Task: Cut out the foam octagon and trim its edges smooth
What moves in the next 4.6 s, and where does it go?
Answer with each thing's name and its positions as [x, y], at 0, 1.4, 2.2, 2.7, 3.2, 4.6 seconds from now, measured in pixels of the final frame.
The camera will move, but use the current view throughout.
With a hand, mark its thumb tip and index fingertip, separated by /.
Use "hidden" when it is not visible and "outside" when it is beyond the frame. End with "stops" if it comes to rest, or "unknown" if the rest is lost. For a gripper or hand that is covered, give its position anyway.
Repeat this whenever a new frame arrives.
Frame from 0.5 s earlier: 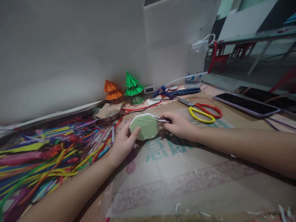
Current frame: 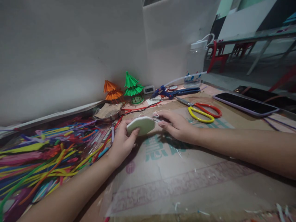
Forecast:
light green foam octagon: [141, 126] [144, 130] [146, 132] [145, 130] [141, 128] [142, 128]
left hand: [137, 129]/[134, 125] [140, 132]/[141, 126] [143, 134]/[144, 129] [141, 132]/[142, 127] [137, 132]/[139, 129] [137, 131]/[140, 128]

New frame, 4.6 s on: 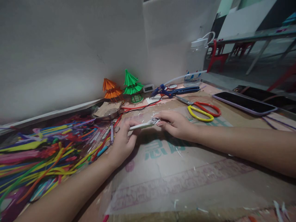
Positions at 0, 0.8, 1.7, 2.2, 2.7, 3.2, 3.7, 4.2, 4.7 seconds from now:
light green foam octagon: [142, 126] [144, 130] [144, 131] [140, 123] [137, 124] [136, 119] stops
small metal thread snips: [157, 121] [156, 126] [155, 127] [169, 133] [181, 121] [156, 128] [183, 108] [191, 101] [192, 98]
left hand: [137, 130]/[140, 127] [139, 134]/[143, 129] [140, 134]/[145, 131] [136, 125]/[135, 122] [134, 122]/[131, 113] [158, 131]/[154, 133] [160, 126]/[160, 119] [204, 144]/[202, 132] [217, 142]/[212, 128]
right hand: [157, 123]/[152, 120] [156, 128]/[150, 127] [155, 131]/[149, 129] [182, 131]/[172, 135] [185, 120]/[190, 128] [159, 133]/[161, 138] [186, 110]/[189, 115] [192, 99]/[194, 105] [195, 97]/[196, 104]

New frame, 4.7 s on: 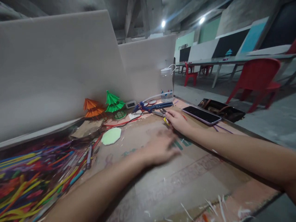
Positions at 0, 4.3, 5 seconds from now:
light green foam octagon: [111, 136] [119, 139] [122, 142]
small metal thread snips: [163, 114] hidden [137, 133]
left hand: [181, 151]/[179, 138] [118, 145]/[117, 140] [120, 147]/[120, 142]

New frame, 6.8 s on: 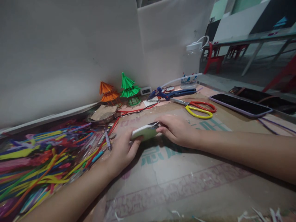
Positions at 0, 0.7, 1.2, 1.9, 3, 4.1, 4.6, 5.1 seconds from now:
left hand: [139, 137]/[140, 133] [141, 139]/[142, 135] [136, 133]/[138, 130] [135, 132]/[138, 131] [136, 136]/[139, 132] [138, 136]/[142, 134] stops
right hand: [156, 127]/[155, 126] [156, 128]/[156, 128] [159, 126]/[157, 125] [159, 128]/[156, 128] [158, 130]/[157, 129] [156, 131]/[157, 132] [157, 131]/[157, 131] [156, 133]/[156, 134]

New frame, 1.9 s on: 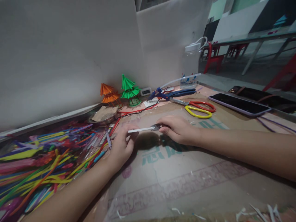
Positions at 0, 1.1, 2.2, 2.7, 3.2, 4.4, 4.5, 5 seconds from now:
small metal thread snips: [157, 127] [157, 127] [156, 129] [156, 128] [156, 130] [158, 121] [158, 123] [157, 125]
left hand: [135, 133]/[138, 131] [136, 136]/[140, 132] [139, 136]/[142, 134] [139, 136]/[143, 134] [139, 138]/[144, 135] [137, 132]/[138, 129] [136, 132]/[138, 129] [136, 133]/[139, 131]
right hand: [159, 128]/[157, 128] [158, 130]/[157, 129] [156, 131]/[157, 132] [157, 131]/[157, 131] [156, 133]/[157, 134] [159, 124]/[153, 122] [158, 126]/[153, 124] [158, 128]/[152, 126]

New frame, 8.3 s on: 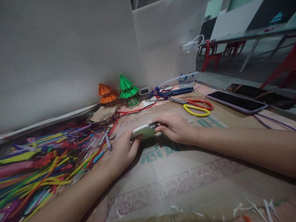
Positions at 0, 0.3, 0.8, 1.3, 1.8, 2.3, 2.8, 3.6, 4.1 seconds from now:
small metal thread snips: [154, 125] [156, 127] [156, 125] [157, 120] [159, 120] [156, 120] [156, 122] stops
left hand: [139, 136]/[140, 131] [139, 138]/[143, 133] [142, 136]/[143, 132] [138, 134]/[137, 127] [136, 132]/[136, 124] [137, 134]/[137, 126] [138, 137]/[139, 132] stops
right hand: [155, 128]/[151, 125] [154, 131]/[151, 126] [155, 127]/[152, 126] [156, 125]/[152, 120] [156, 127]/[152, 119] [157, 124]/[150, 119] [157, 126]/[151, 122] stops

